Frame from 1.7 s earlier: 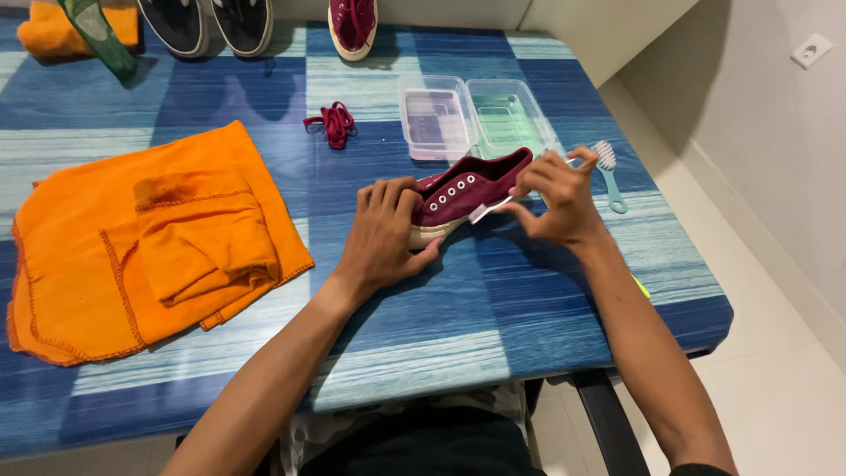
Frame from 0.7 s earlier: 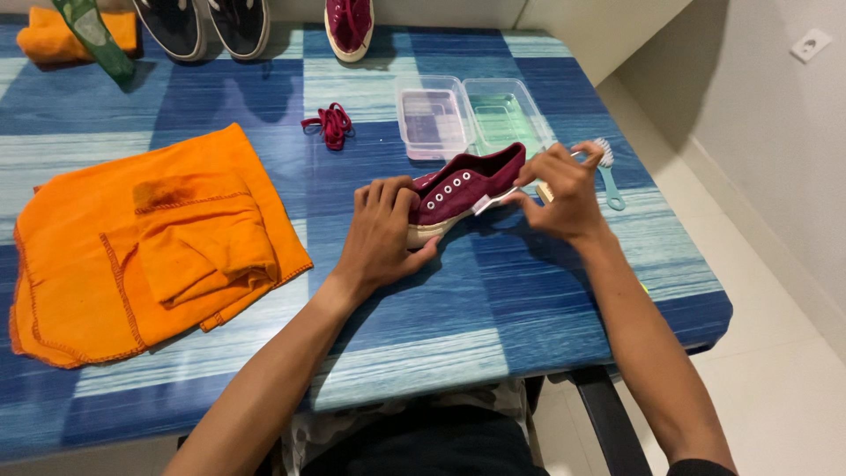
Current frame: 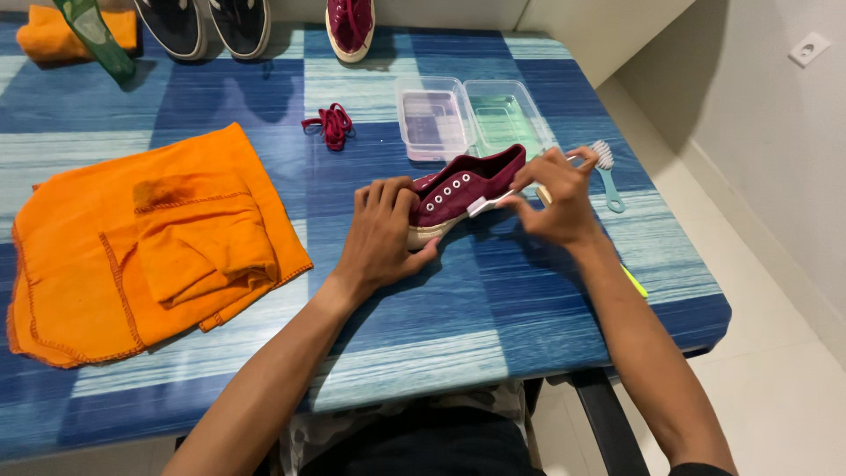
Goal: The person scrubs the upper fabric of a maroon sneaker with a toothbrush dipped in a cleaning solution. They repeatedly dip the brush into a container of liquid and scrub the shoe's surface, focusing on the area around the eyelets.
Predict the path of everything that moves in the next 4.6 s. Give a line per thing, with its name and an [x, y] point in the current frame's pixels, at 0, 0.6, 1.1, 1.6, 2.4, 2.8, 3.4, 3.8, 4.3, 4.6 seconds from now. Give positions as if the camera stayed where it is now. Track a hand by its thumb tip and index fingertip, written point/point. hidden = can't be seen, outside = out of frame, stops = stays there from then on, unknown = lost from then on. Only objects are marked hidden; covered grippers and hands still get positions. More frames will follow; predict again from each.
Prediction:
white toothbrush: [518, 190] [527, 184] [507, 197] [519, 187] [502, 200] [490, 205] [495, 202] [493, 206] [490, 208] [487, 211]
right hand: [493, 196]/[516, 191] [499, 190]/[523, 184] [484, 198]/[505, 200] [495, 190]/[514, 196] [476, 207]/[500, 204] [468, 213]/[491, 208] [475, 207]/[497, 205] [472, 213]/[496, 210] stops

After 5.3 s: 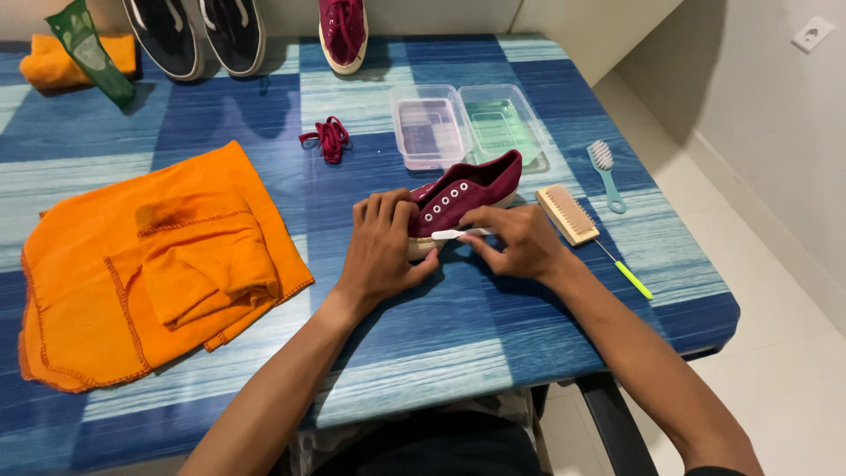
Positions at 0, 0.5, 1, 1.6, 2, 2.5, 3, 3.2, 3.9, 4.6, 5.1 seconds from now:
white toothbrush: [481, 233] [482, 227] [498, 209] [494, 206] [487, 222] [495, 207] [501, 201] [493, 212] [504, 196] [489, 212] [503, 198]
right hand: [459, 236]/[462, 222] [467, 222]/[478, 235] [483, 211]/[489, 221] [481, 209]/[489, 221] [475, 215]/[484, 224] [481, 207]/[488, 208] [485, 209]/[488, 206] [479, 217]/[484, 213] [489, 204]/[493, 203] [480, 209]/[482, 210] [484, 202]/[489, 205]

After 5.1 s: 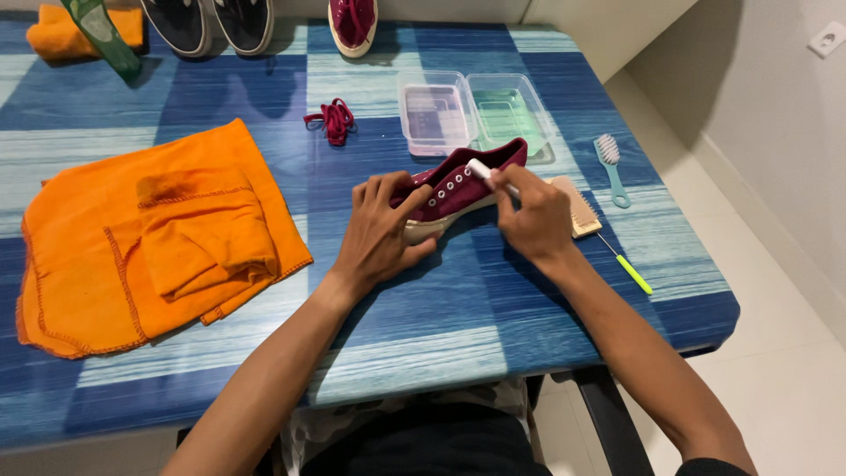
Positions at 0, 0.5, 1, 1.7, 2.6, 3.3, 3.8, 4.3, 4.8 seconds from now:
white toothbrush: [506, 186] [489, 200] [493, 193] [498, 189] [481, 210] [486, 202] [500, 189] [494, 198] [489, 203]
right hand: [487, 190]/[492, 193] [477, 196]/[485, 198] [478, 197]/[484, 200] [482, 191]/[489, 196] [471, 202]/[475, 210] [477, 197]/[478, 203] [481, 192]/[483, 192] [481, 201]/[481, 194] [474, 206]/[472, 202]

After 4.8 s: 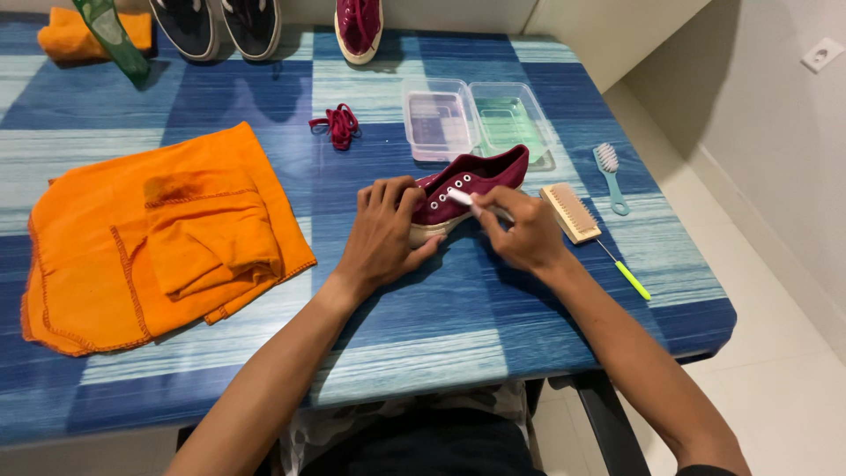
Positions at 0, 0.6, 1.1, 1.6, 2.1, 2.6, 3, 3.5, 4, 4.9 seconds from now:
white toothbrush: [490, 209] [482, 215] [478, 217] [477, 219] [475, 225] [474, 222] [464, 234] [463, 235] [464, 221] [498, 196]
right hand: [476, 211]/[474, 207] [475, 214]/[472, 214] [466, 220]/[467, 227] [470, 213]/[465, 220] [466, 216]/[461, 226] [468, 220]/[462, 225] [453, 233]/[453, 240] [458, 230]/[455, 237] [457, 226]/[450, 228] [483, 197]/[480, 194]

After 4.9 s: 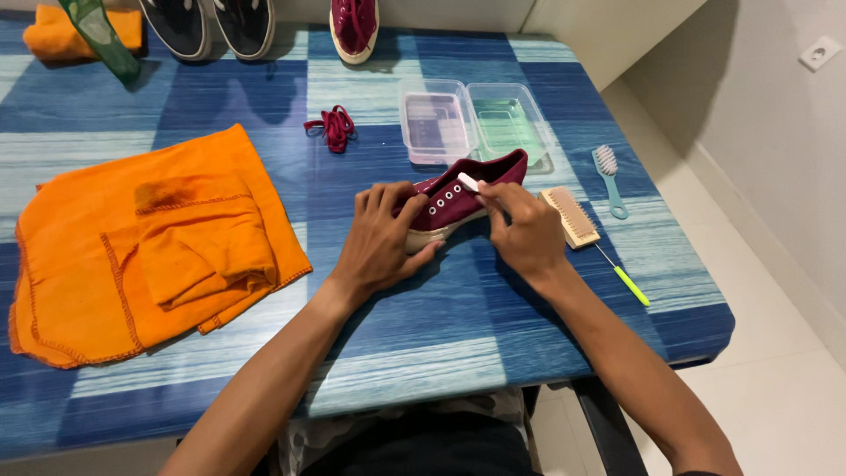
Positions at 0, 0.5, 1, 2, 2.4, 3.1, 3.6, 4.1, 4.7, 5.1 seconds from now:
white toothbrush: [497, 201] [485, 210] [478, 218] [508, 195] [496, 204] [507, 196] [495, 207] [500, 201] [496, 202] [500, 195]
right hand: [481, 202]/[479, 199] [478, 206]/[476, 203] [465, 216]/[463, 213] [500, 202]/[493, 201] [484, 207]/[481, 202] [496, 200]/[487, 194] [478, 204]/[476, 199] [483, 197]/[482, 190] stops

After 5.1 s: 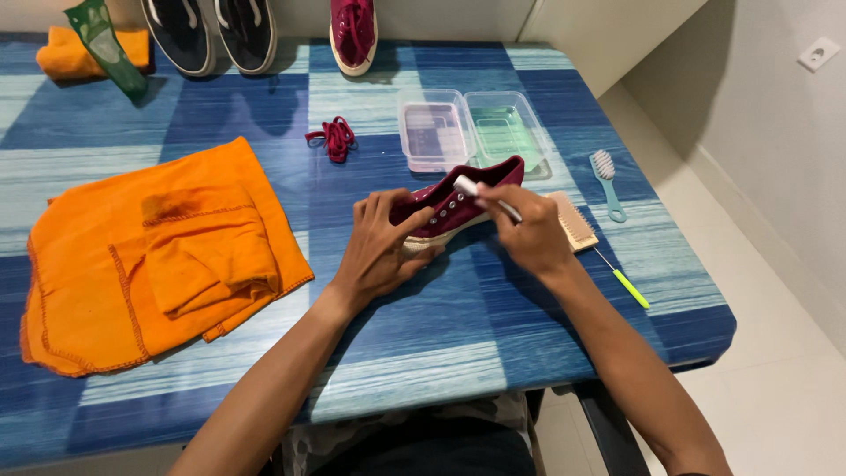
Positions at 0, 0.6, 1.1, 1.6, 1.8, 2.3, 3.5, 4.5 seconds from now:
white toothbrush: [497, 201] [492, 210] [492, 212] [483, 216] [477, 226] [477, 221] [466, 237] [459, 245]
right hand: [476, 204]/[474, 197] [474, 211]/[468, 205] [475, 211]/[474, 203] [462, 223]/[459, 216] [461, 227]/[457, 220] [461, 224]/[456, 220] [451, 241]/[446, 239] [449, 242]/[444, 245]

